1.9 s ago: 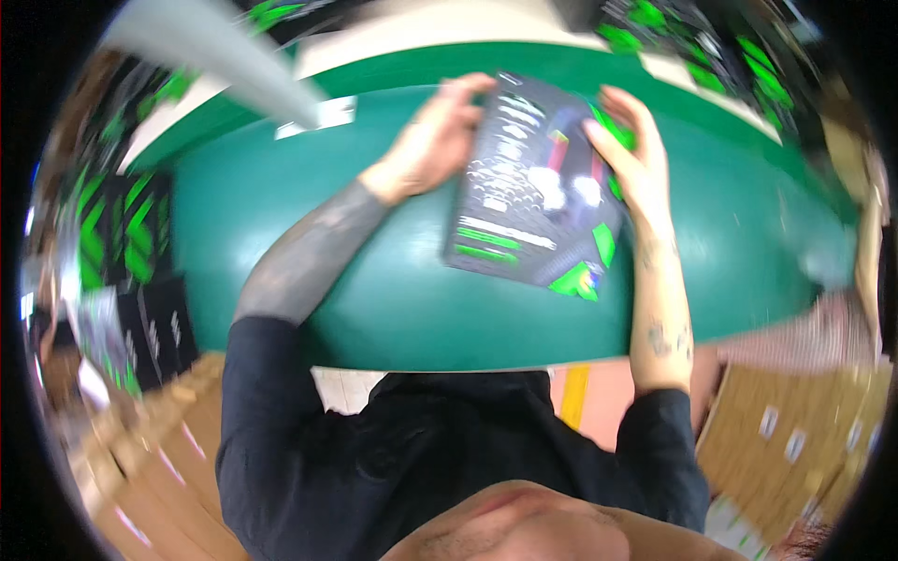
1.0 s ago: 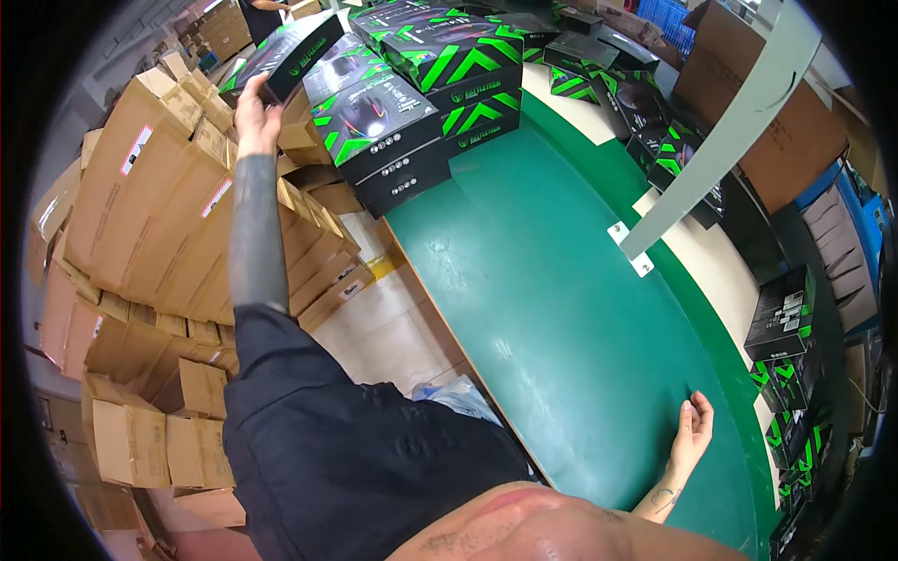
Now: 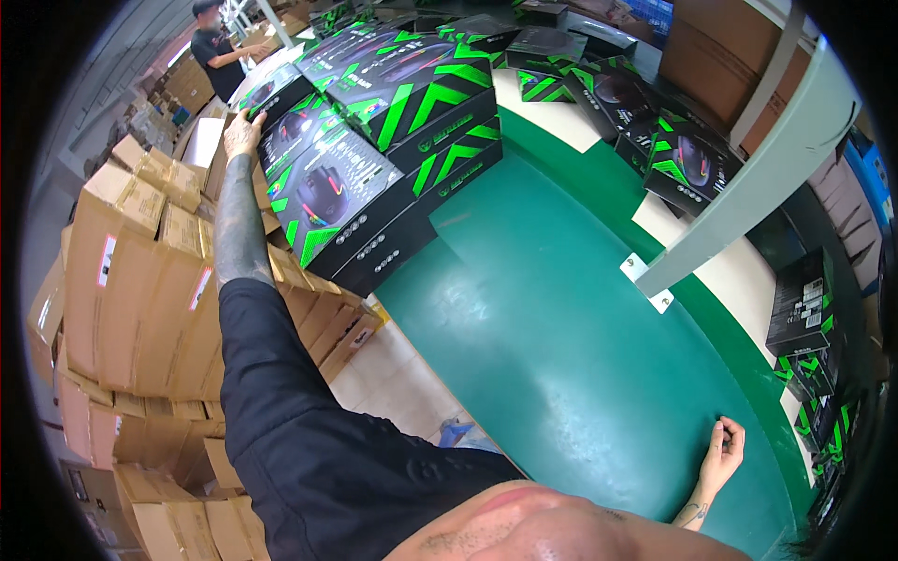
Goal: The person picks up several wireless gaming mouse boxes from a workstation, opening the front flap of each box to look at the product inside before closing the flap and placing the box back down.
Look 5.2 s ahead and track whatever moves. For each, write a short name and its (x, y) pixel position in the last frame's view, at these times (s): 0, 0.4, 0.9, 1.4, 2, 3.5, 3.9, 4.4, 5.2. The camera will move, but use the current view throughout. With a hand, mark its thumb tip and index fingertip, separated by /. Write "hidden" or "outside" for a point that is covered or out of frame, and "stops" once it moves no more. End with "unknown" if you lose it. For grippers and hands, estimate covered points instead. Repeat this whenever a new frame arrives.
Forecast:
black and green gaming mouse box: (801, 304) (801, 304) (801, 304) (722, 361) (675, 416) (742, 240) stops
black and green gaming mouse box: hidden hidden (836, 381) (836, 381) (836, 381) (818, 317) (808, 386) (715, 405) (711, 399)
left hand: (264, 111)/(247, 107) (262, 96)/(247, 83) (584, 355)/(599, 348) (703, 275)/(725, 327) (702, 300)/(711, 327) (709, 373)/(712, 364) (705, 309)/(711, 328) (707, 384)/(717, 339) (770, 348)/(781, 325)
right hand: (721, 423)/(721, 423) (727, 441)/(719, 453) (775, 372)/(811, 368) (753, 416)/(777, 401) (758, 400)/(743, 389) (776, 352)/(812, 326) (826, 419)/(851, 405) (751, 387)/(764, 379) (777, 427)/(782, 380)

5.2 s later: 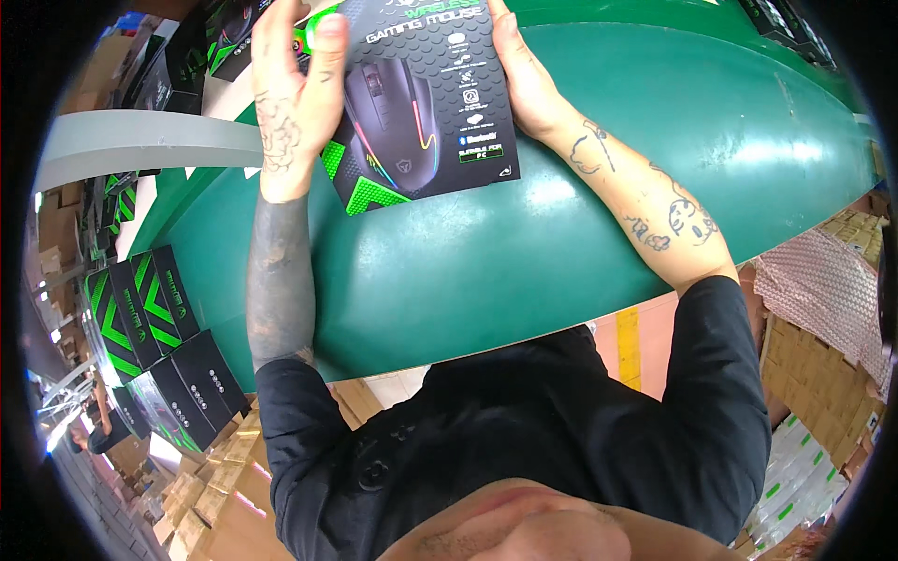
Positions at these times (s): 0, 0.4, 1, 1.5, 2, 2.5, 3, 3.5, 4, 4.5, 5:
black and green gaming mouse box: (418, 101) (417, 104) (462, 94) (258, 273) (159, 451) (146, 415) hidden hidden hidden hidden hidden
black and green gaming mouse box: outside outside outside outside outside outside outside outside outside (499, 132) (460, 99)
left hand: (336, 14)/outside (174, 66)/(247, 56) (301, 23)/(337, 5) (141, 359)/(133, 327) (166, 471)/(168, 466) (161, 428)/(152, 444) (149, 406)/(138, 413) (287, 287)/(256, 255) (373, 1)/outside (389, 68)/(398, 47) (376, 16)/outside
right hand: (507, 8)/outside (529, 26)/outside (526, 17)/outside (536, 7)/(484, 18) (522, 25)/(494, 26) (521, 31)/(500, 29) (482, 49)/(476, 40) outside (455, 18)/outside (497, 51)/(508, 4) (505, 58)/outside

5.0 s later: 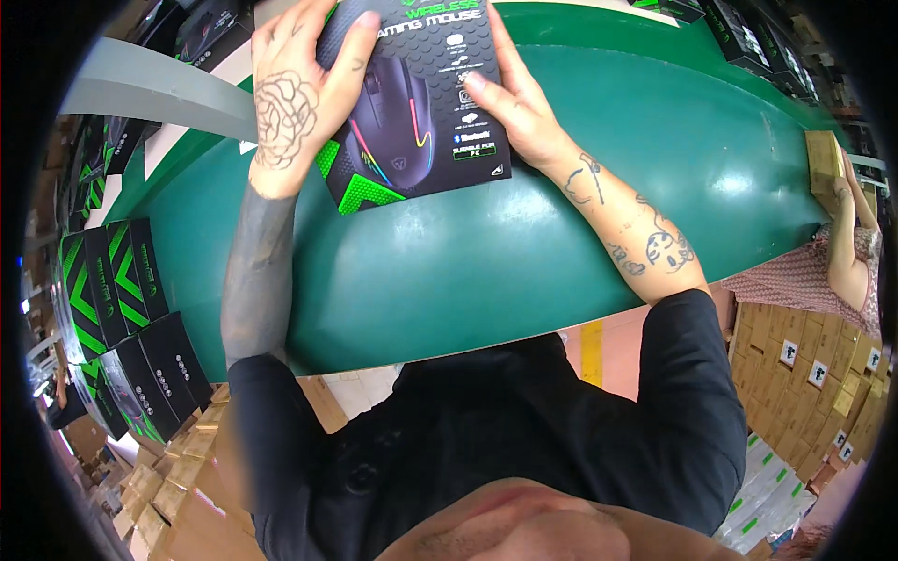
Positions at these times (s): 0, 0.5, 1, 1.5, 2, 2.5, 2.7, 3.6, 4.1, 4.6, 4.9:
black and green gaming mouse box: (414, 101) (411, 109) (362, 47) (237, 43) (237, 43) (237, 43) (237, 43) (237, 43) (237, 43) hidden hidden
black and green gaming mouse box: outside outside outside outside outside (424, 156) (427, 150) (418, 155) (379, 2) (183, 26) (183, 26)
left hand: (359, 23)/outside (135, 68)/(229, 92) (408, 97)/(402, 25) outside (338, 31)/outside (327, 56)/(376, 39) (374, 57)/(391, 47) (354, 37)/(353, 24) (272, 26)/(291, 18) (391, 5)/outside outside
right hand: (469, 68)/(477, 13) (521, 57)/(477, 32) (550, 19)/(534, 17) (494, 29)/(502, 25) (594, 2)/outside (456, 75)/(465, 64) (500, 28)/(466, 35) (573, 47)/(471, 46) (605, 5)/(572, 2) outside outside

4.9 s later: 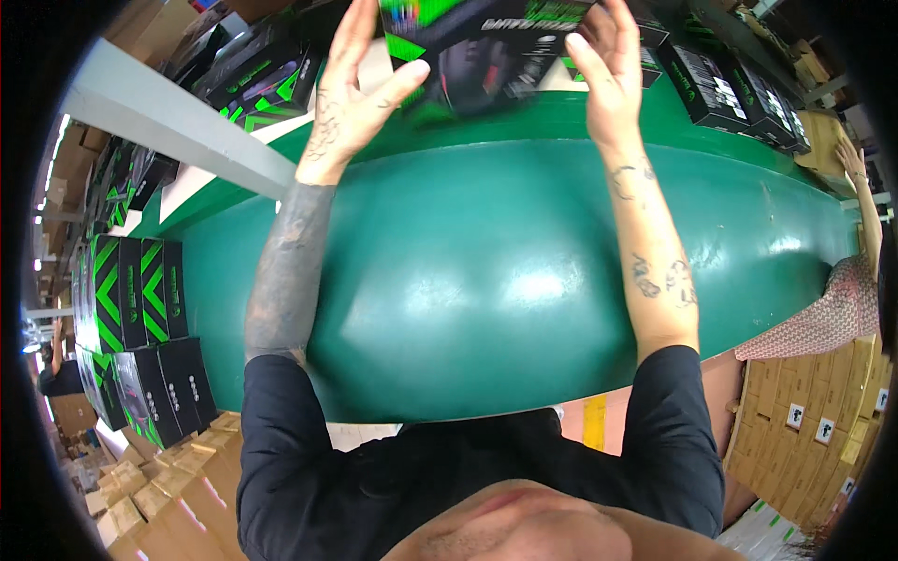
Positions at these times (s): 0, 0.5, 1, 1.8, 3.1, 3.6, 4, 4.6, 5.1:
black and green gaming mouse box: (484, 49) (449, 201) (465, 224) (363, 15) (363, 15) hidden hidden hidden hidden
black and green gaming mouse box: hidden hidden hidden (582, 12) (478, 214) (445, 238) (444, 163) (363, 76) (363, 76)
black and green gaming mouse box: (637, 78) (637, 78) (637, 78) (637, 78) (637, 78) (637, 78) (637, 78) (526, 32) (467, 211)
left hand: (409, 63)/outside (424, 112)/(423, 91) (322, 119)/(367, 97) (508, 102)/(486, 77) (434, 134)/(434, 95) (308, 86)/(395, 104) (447, 223)/(475, 153) (500, 78)/(463, 23) (446, 131)/(436, 90)
right hand: (603, 27)/outside (552, 119)/(529, 81) (565, 151)/(548, 81) (628, 20)/(637, 35) (585, 174)/(550, 128) (578, 186)/(561, 141) (574, 149)/(593, 130) (585, 52)/(618, 32) (537, 160)/(545, 110)

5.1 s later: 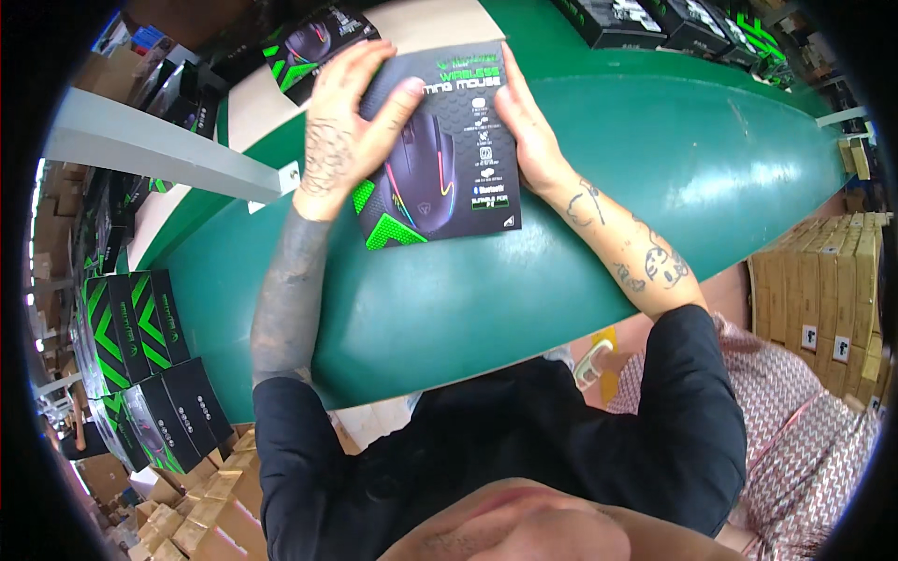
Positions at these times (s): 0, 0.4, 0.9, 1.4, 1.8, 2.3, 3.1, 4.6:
black and green gaming mouse box: (436, 147) (376, 222) (431, 178) (417, 25) (354, 27) stops
black and green gaming mouse box: (612, 21) (612, 21) (612, 21) (593, 20) (567, 22) (479, 121) (473, 259) (542, 326)
left hand: (402, 79)/(385, 46) (155, 152)/(233, 191) (467, 255)/(468, 158) (420, 58)/(403, 18) (520, 72)/(495, 25) (458, 57)/(422, 7) (383, 49)/(469, 69) (469, 277)/(486, 224)
right hand: (497, 90)/(498, 48) (530, 127)/(499, 87) (549, 66)/(510, 70) (606, 37)/(640, 47) (592, 39)/(612, 45) (539, 65)/(540, 33) (590, 75)/(552, 133) (545, 75)/(545, 81)

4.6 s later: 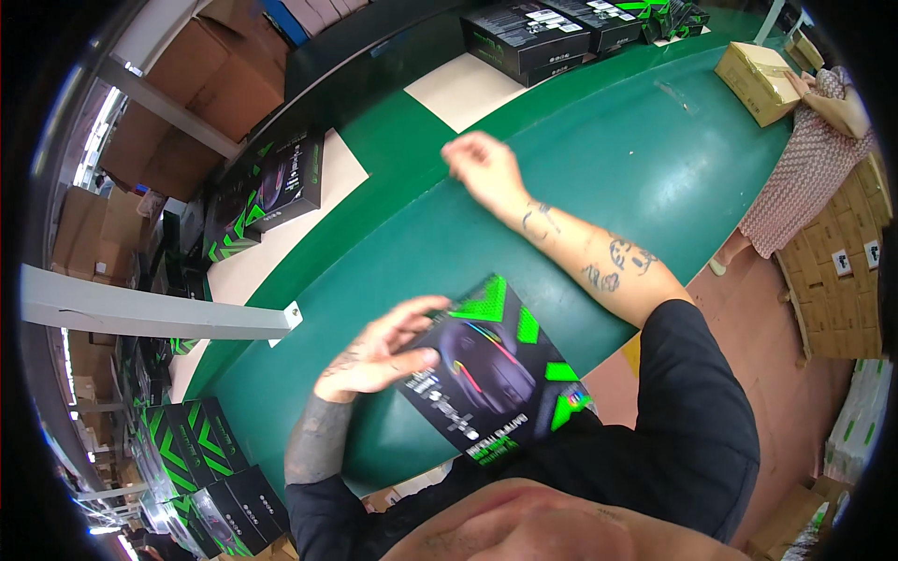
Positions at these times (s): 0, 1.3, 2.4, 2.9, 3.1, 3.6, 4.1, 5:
black and green gaming mouse box: (491, 372) (389, 272) (402, 248) (346, 135) (346, 135) (346, 135) (346, 135) hidden
black and green gaming mouse box: (525, 39) (525, 39) (525, 39) (525, 39) (493, 56) (538, 2) (440, 76) (372, 225)
left hand: (427, 351)/(435, 302) (317, 249)/(310, 225) (394, 264)/(374, 207) (359, 193)/(345, 167) (366, 196)/(354, 178) (373, 186)/(365, 171) (361, 149)/(313, 134) (303, 166)/(327, 160)
right hand: (447, 149)/(452, 153) (446, 315)/(412, 281) (492, 158)/(467, 160) (480, 123)/(490, 92) (501, 78)/(514, 41) outside (506, 86)/(500, 83) (484, 223)/(452, 178)

